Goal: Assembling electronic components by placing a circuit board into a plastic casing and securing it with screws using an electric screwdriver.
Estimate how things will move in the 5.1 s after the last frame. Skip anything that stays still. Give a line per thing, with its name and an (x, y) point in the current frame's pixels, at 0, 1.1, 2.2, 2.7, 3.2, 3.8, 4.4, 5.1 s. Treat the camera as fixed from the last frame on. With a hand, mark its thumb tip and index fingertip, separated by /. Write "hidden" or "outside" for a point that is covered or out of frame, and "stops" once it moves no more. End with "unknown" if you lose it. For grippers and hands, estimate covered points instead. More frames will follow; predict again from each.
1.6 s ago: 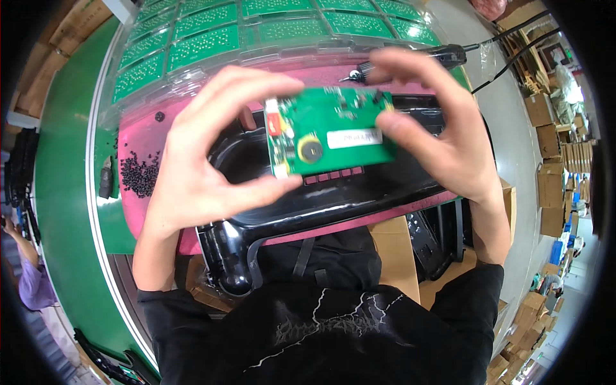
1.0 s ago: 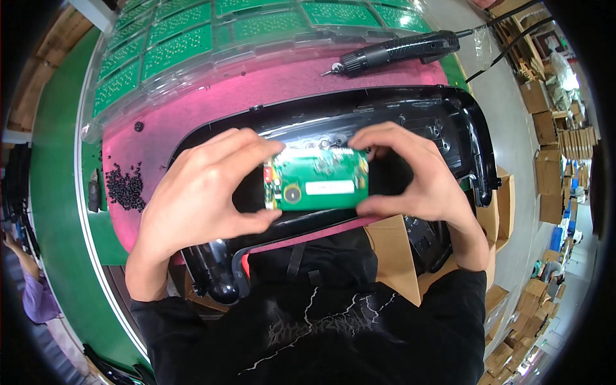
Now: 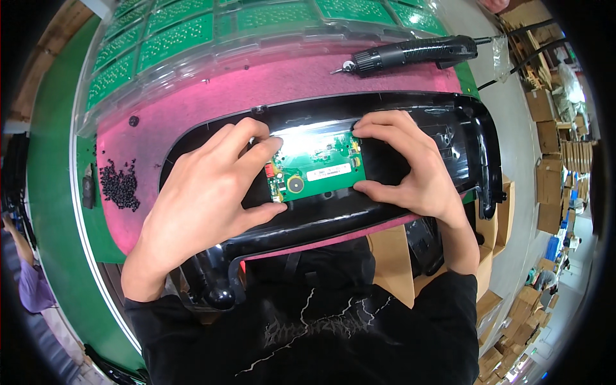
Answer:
black electric screwdriver: (411, 54) (416, 19) (472, 306) (455, 311) (446, 301) (448, 261) (500, 153) (469, 99)
left hand: (264, 207)/(274, 144) (291, 206)/(274, 128) (274, 175)/(276, 169) (284, 189)/(288, 174) (283, 183)/(284, 170) (282, 188)/(285, 173) (279, 175)/(274, 168) (276, 183)/(275, 173)
right hand: (367, 183)/(361, 133) outside unknown

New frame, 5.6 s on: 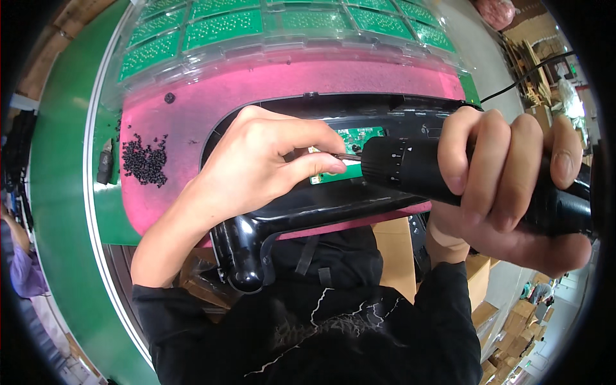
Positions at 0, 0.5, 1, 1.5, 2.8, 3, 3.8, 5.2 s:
black electric screwdriver: (476, 178) (463, 126) (443, 95) (441, 79) (467, 172) (464, 174) (446, 141) (500, 157)
left hand: (335, 163)/(331, 152) (307, 126)/(304, 119) (299, 130)/(289, 124) (303, 139)/(294, 127) (326, 166)/(336, 148) (323, 149)/(328, 140) (320, 135)/(312, 125) (321, 200)/(335, 126)
right hand: (561, 223)/(520, 121) (547, 200)/(457, 81) (428, 94)/(358, 62) (411, 92)/(339, 69) (548, 267)/(506, 156) (548, 260)/(500, 150) (416, 234)/(356, 119) (544, 172)/(492, 121)

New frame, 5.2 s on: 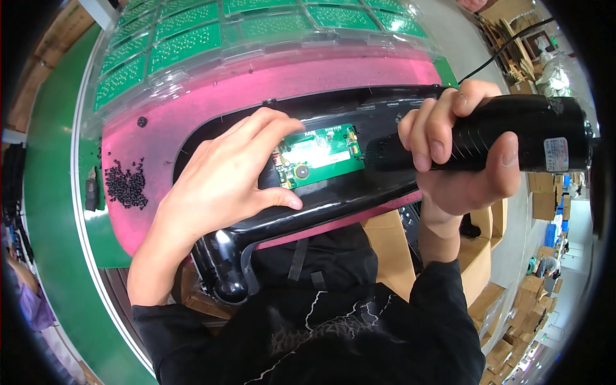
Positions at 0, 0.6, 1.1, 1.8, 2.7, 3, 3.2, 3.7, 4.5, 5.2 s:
green circuit board: (320, 157) (320, 157) (320, 157) (162, 209) (72, 336) stops
black plastic casing: (332, 181) (332, 181) (332, 181) (275, 39) (73, 326) stops
black electric screwdriver: (476, 137) (468, 127) (416, 68) stops
black plastic casing: hidden hidden hidden (450, 204) (417, 213) (427, 207) (427, 209) (502, 216) (328, 184) (323, 179)
green circuit board: hidden hidden hidden hidden hidden hidden hidden hidden (362, 23) (297, 37)
left hand: (293, 205)/(296, 130) (282, 201)/(293, 142) (238, 116)/(243, 93) (75, 260)/(55, 252) (53, 297)/(52, 285) (52, 249)/(43, 236) (54, 250)/(47, 237) (160, 226)/(165, 202) (259, 141)/(249, 128) (236, 112)/(214, 34)
right hand: (523, 144)/(455, 98) (475, 131)/(415, 99) (496, 101)/(478, 81) (438, 210)/(454, 206) (392, 225)/(408, 213) (408, 219)/(424, 210) (408, 210)/(412, 208) (534, 212)/(526, 209) (402, 94)/(392, 63) (330, 41)/(307, 12)

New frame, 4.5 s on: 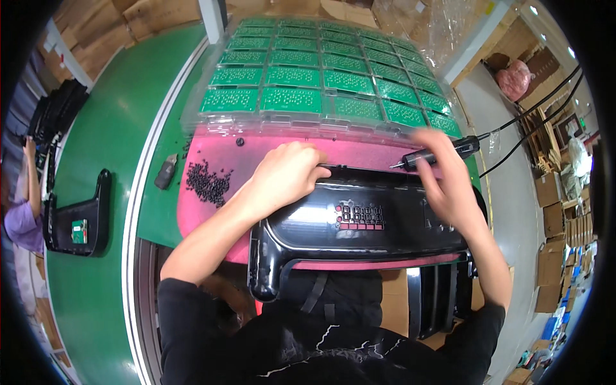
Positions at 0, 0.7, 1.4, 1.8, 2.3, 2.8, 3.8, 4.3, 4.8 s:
black electric screwdriver: (441, 153) (441, 153) (441, 153) (441, 153) (441, 153) (441, 153) (442, 119) (438, 159) (440, 171)
green circuit board: (404, 115) (368, 115) (360, 222) (355, 213) (349, 213) (355, 205) stops
left hand: (324, 175)/(319, 166) (322, 146)/(332, 99) (316, 231)/(340, 188) (323, 229)/(333, 188) (319, 228)/(330, 186) (323, 222)/(326, 176) (224, 164)/(225, 156) (356, 166)/(364, 157) (347, 185)/(346, 176)
right hand: (420, 163)/(417, 142) (384, 121)/(376, 102) (395, 255)/(402, 201) (391, 228)/(394, 192) (387, 224)/(390, 189) (388, 224)/(388, 178) (463, 96)/(440, 91) (493, 135)/(460, 116) (503, 162)/(473, 139)

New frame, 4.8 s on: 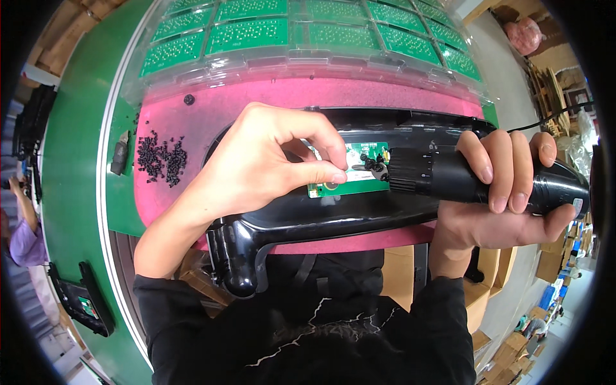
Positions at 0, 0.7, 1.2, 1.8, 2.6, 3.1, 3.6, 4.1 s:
black electric screwdriver: (486, 180) (468, 182) (490, 154) (476, 116) (450, 194) (425, 143) (403, 98) (411, 59)
left hand: (338, 178)/(335, 163) (340, 169)/(338, 157) (329, 172)/(328, 163) (317, 171)/(318, 165) (323, 168)/(328, 153) (294, 128)/(292, 122) (280, 147)/(280, 132) (288, 152)/(290, 140)
right hand: (574, 218)/(550, 157) (558, 237)/(532, 165) (554, 170)/(494, 110) (499, 110)/(435, 90) (530, 332)/(537, 189) (536, 211)/(387, 81) (398, 141)/(303, 89) (316, 81)/(305, 31)

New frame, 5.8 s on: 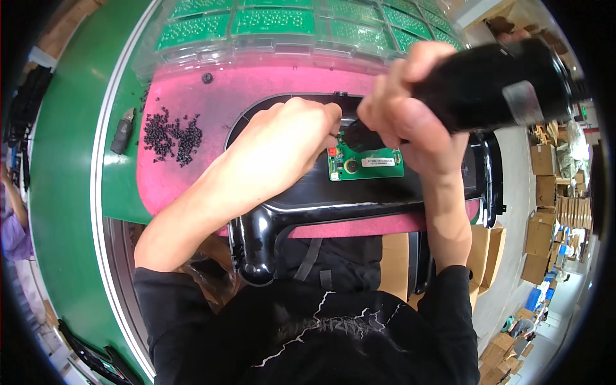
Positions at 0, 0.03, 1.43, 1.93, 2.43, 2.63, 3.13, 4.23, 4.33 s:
black electric screwdriver: (462, 94) (465, 102) (473, 153) (477, 142) (499, 156) (508, 165) (505, 153) (477, 100) (472, 94)
black plastic casing: (364, 185) (364, 185) (364, 185) (364, 185) (364, 185) (364, 185) (364, 185) (368, 171) (365, 174)
left hand: (324, 139)/(325, 127) (328, 141)/(326, 128) (348, 113)/(327, 115) (343, 131)/(333, 119) (350, 161)/(349, 144) (361, 171)/(368, 146) (335, 111)/(328, 79) (306, 109)/(301, 92) (302, 116)/(295, 104)
right hand: (393, 107)/(405, 65) (411, 105)/(420, 67) (361, 199)/(388, 143) (370, 193)/(391, 140) (522, 170)/(532, 121) (539, 196)/(555, 146) (483, 154)/(495, 116) (507, 104)/(495, 91) (514, 122)/(511, 109)

